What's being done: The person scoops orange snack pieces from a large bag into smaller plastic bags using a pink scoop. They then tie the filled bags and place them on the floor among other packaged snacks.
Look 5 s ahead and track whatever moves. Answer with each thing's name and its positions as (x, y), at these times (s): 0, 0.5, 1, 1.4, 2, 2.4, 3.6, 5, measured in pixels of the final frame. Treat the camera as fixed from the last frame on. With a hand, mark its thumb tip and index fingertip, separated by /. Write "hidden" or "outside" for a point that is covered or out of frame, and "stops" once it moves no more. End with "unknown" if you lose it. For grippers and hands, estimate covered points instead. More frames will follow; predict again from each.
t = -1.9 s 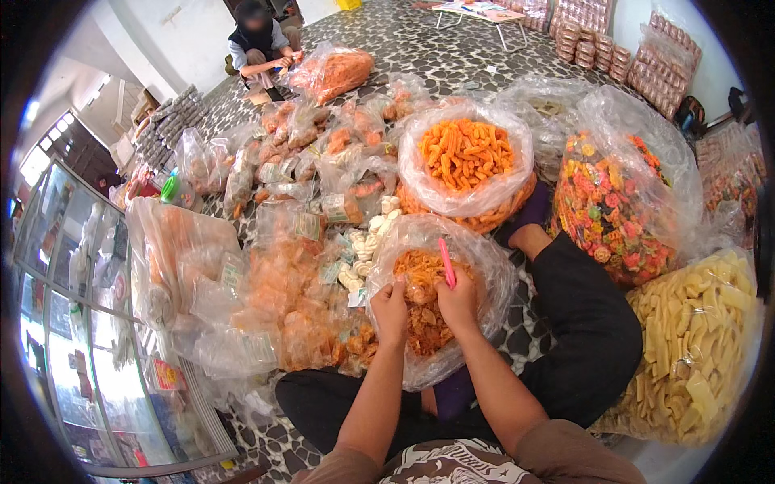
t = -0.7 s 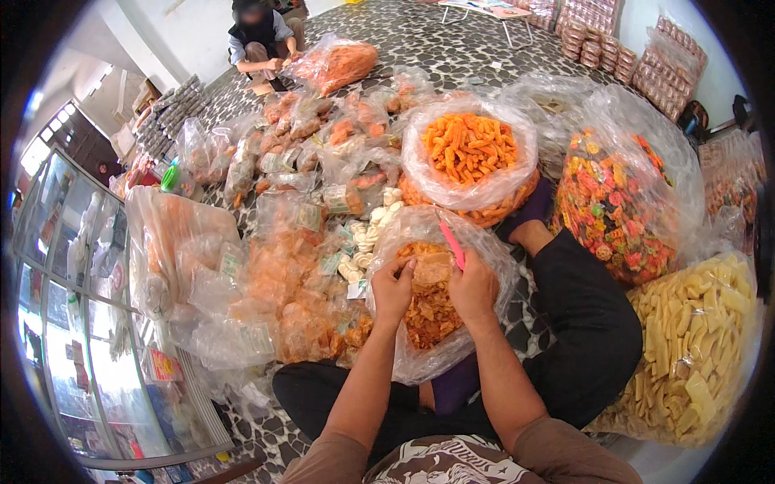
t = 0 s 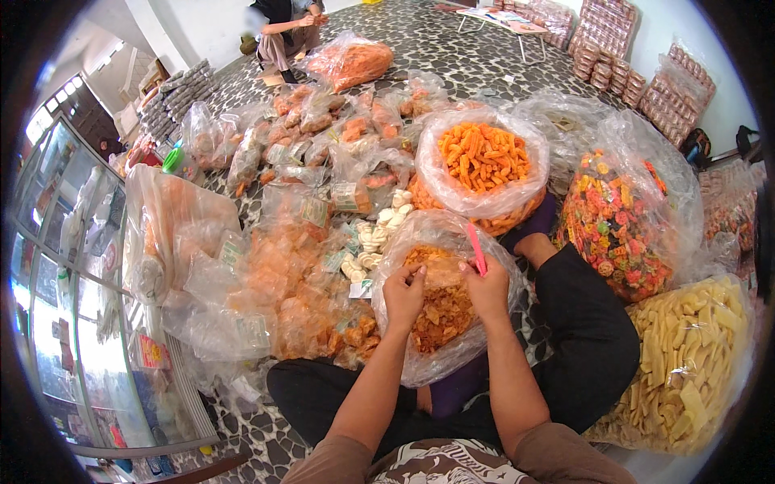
pink utility knife: (477, 249) (479, 252) (484, 248) (383, 269) (354, 323) (372, 286) (405, 287) (443, 273)
small clear snack packet: (443, 273) (448, 280) (439, 269) (320, 295) hidden hidden hidden hidden
small clear snack packet: hidden hidden hidden hidden (356, 336) (349, 303) (382, 263) (419, 287)
left hand: (423, 269)/(420, 268) (429, 269)/(423, 274) (416, 271)/(415, 267) (310, 308)/(307, 306) (302, 324)/(298, 325) (341, 305)/(350, 306) (364, 250)/(371, 248) (400, 268)/(407, 266)
right hand: (462, 268)/(469, 262) (465, 267)/(473, 262) (467, 260)/(475, 255) (370, 282)/(375, 283) (362, 340)/(365, 326) (351, 312)/(362, 298) (411, 314)/(405, 284) (435, 282)/(440, 276)

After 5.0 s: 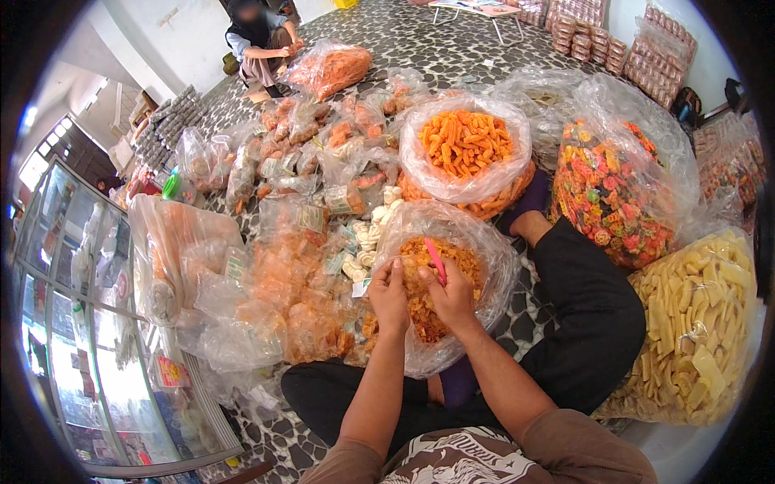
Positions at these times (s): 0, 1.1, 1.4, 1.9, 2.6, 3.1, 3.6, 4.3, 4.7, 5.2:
pink utility knife: (436, 261) (445, 278) (467, 255) (447, 245) (464, 226) (468, 236) (382, 276) (370, 309) (377, 283) (444, 254)
small clear snack packet: (414, 278) (422, 276) (432, 270) (433, 266) (435, 257) (432, 260) (330, 291) hidden hidden hidden
small clear snack packet: hidden hidden hidden hidden hidden hidden hidden (374, 325) (354, 302) (413, 263)
left hand: (394, 261)/(401, 259) (402, 261)/(409, 265) (411, 259)/(415, 258) (422, 252)/(417, 255) (418, 245)/(418, 252) (407, 245)/(408, 251) (318, 301)/(314, 297) (308, 320)/(304, 319) (346, 306)/(346, 298) (406, 263)/(408, 260)
right hand: (428, 271)/(434, 264) (435, 285)/(441, 270) (448, 264)/(453, 262) (446, 250)/(455, 250) (451, 240)/(454, 245) (454, 244)/(457, 248) (369, 289)/(372, 292) (374, 329)/(381, 315) (358, 299)/(366, 299) (427, 263)/(430, 266)

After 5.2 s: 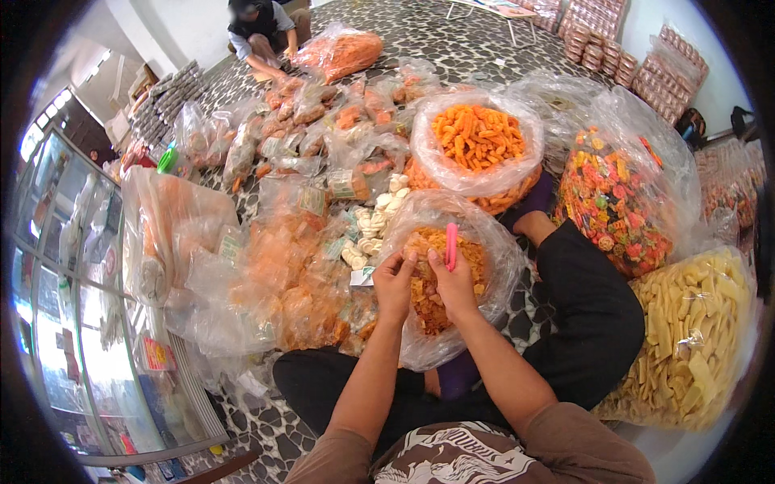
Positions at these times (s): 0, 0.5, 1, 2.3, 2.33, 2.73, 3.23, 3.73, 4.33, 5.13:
pink utility knife: (452, 247) (425, 239) (421, 249) (458, 248) (458, 248) (451, 246) (461, 242) (452, 256) (450, 235) (472, 222)
small clear snack packet: (419, 253) (405, 242) (405, 240) (434, 262) (434, 262) (433, 264) (433, 259) (428, 255) (440, 247) (444, 245)
left hand: (413, 252)/(414, 250) (402, 236)/(398, 232) (391, 230)/(392, 233) (420, 258)/(423, 259) (420, 257)/(423, 259) (423, 253)/(424, 255) (417, 251)/(423, 258) (416, 236)/(418, 239) (428, 238)/(426, 238) (425, 235)/(425, 239)
right hand: (434, 255)/(436, 257) (436, 269)/(428, 235) (434, 281)/(423, 248) (446, 254)/(450, 255) (446, 253)/(449, 254) (443, 249)/(448, 246) (444, 252)/(449, 253) (445, 256)/(450, 248) (451, 239)/(459, 239) (466, 231)/(472, 228)

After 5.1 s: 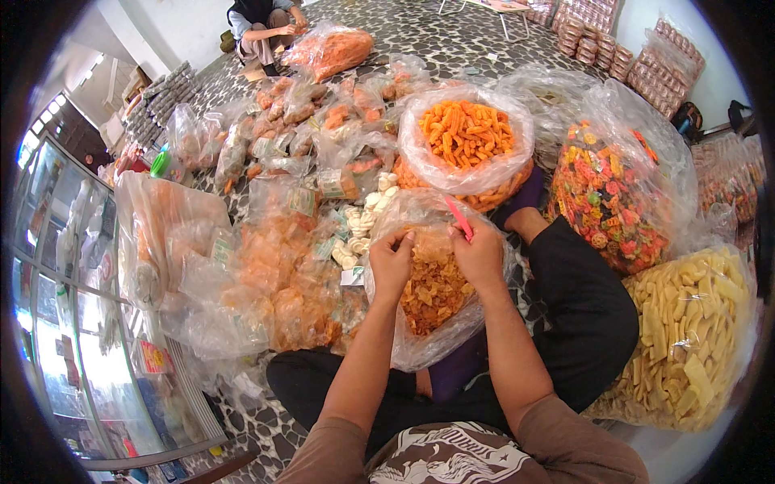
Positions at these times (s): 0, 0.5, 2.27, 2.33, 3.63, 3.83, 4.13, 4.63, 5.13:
pink utility knife: (460, 220) (468, 224) (393, 251) (396, 252) (406, 266) (427, 250) (429, 251) (434, 251) (437, 250)
small clear snack packet: hidden hidden (363, 268) (366, 263) (373, 234) (400, 247) (412, 258) (416, 262) (420, 258)
left hand: (413, 234)/(414, 239) (393, 241)/(396, 238) (353, 261)/(360, 265) (354, 256)/(361, 261) (355, 227)/(369, 238) (375, 233)/(386, 249) (396, 244)/(407, 257) (406, 248)/(413, 254) (415, 251)/(418, 252)
right hand: (454, 230)/(461, 226) (449, 234)/(453, 234) (387, 262)/(391, 251) (396, 266)/(399, 250) (420, 286)/(415, 260) (416, 265)/(424, 251) (419, 257)/(430, 254) (424, 258)/(432, 260) (428, 251)/(434, 249)

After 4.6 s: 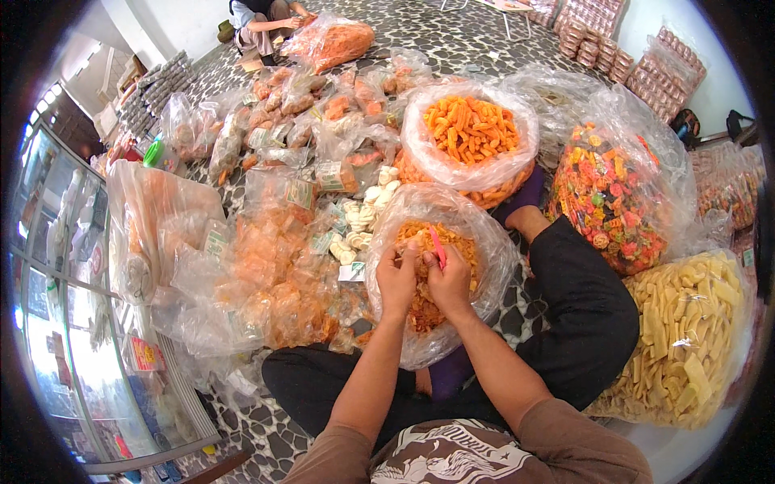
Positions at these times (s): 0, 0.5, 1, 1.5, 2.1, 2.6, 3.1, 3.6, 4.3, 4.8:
pink utility knife: (437, 247) (441, 247) (458, 229) (454, 254) (458, 221) (472, 216) (479, 215) (475, 219) (432, 246) (344, 284)
small clear snack packet: (419, 258) (423, 254) (428, 257) (431, 247) (435, 244) (434, 242) (437, 240) (436, 244) (366, 249) hidden
left hand: (409, 244)/(415, 250) (417, 247)/(420, 248) (416, 249)/(424, 255) (413, 235)/(415, 231) (421, 236)/(419, 233) (417, 231)/(414, 229) (416, 228)/(411, 227) (415, 236)/(415, 236) (352, 259)/(348, 255) (273, 305)/(270, 303)
right hand: (427, 254)/(435, 256) (432, 247)/(438, 245) (437, 240)/(439, 247) (435, 253)/(443, 245) (445, 235)/(452, 230) (449, 235)/(458, 224) (459, 226)/(466, 217) (451, 235)/(456, 230) (414, 258)/(412, 246) (344, 303)/(347, 293)

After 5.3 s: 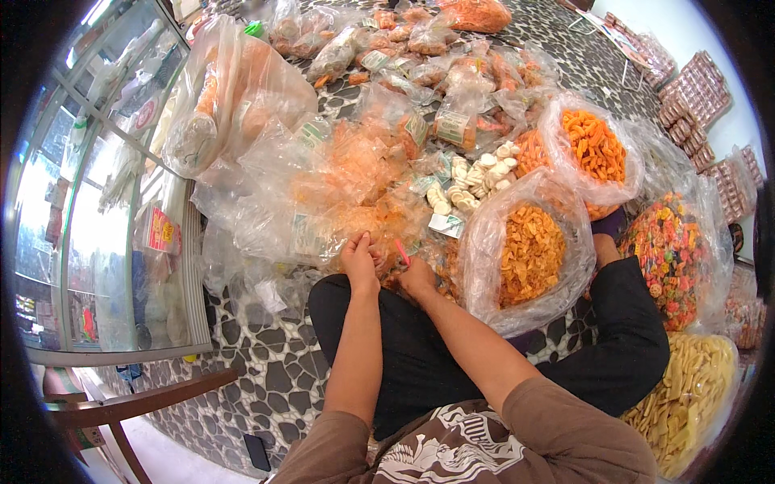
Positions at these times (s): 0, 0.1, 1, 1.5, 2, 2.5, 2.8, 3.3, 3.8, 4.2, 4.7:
pink utility knife: (402, 253) (403, 254) (394, 248) (439, 227) (413, 247) (413, 251) (437, 232) (517, 216) (555, 211) (552, 201) (540, 216)
small clear snack packet: hidden hidden hidden hidden hidden hidden hidden (483, 218) (509, 183) (523, 186) (511, 172)
left hand: (365, 233)/(368, 234) (363, 233)/(366, 234) (360, 245)/(357, 235) (352, 238)/(342, 222) (366, 224)/(367, 223) (360, 225)/(360, 220) (374, 224)/(372, 218) (462, 196)/(485, 201) (496, 158)/(516, 169) (516, 168)/(527, 175) (496, 145)/(514, 156)
right hand: (400, 276)/(406, 265) (400, 277)/(407, 267) (383, 268)/(389, 252) (413, 240)/(422, 239) (395, 264)/(405, 256) (402, 268)/(414, 265) (427, 251)/(442, 245) (490, 226)/(493, 223) (550, 234)/(564, 206) (547, 234)/(557, 204) (540, 250)/(544, 218)

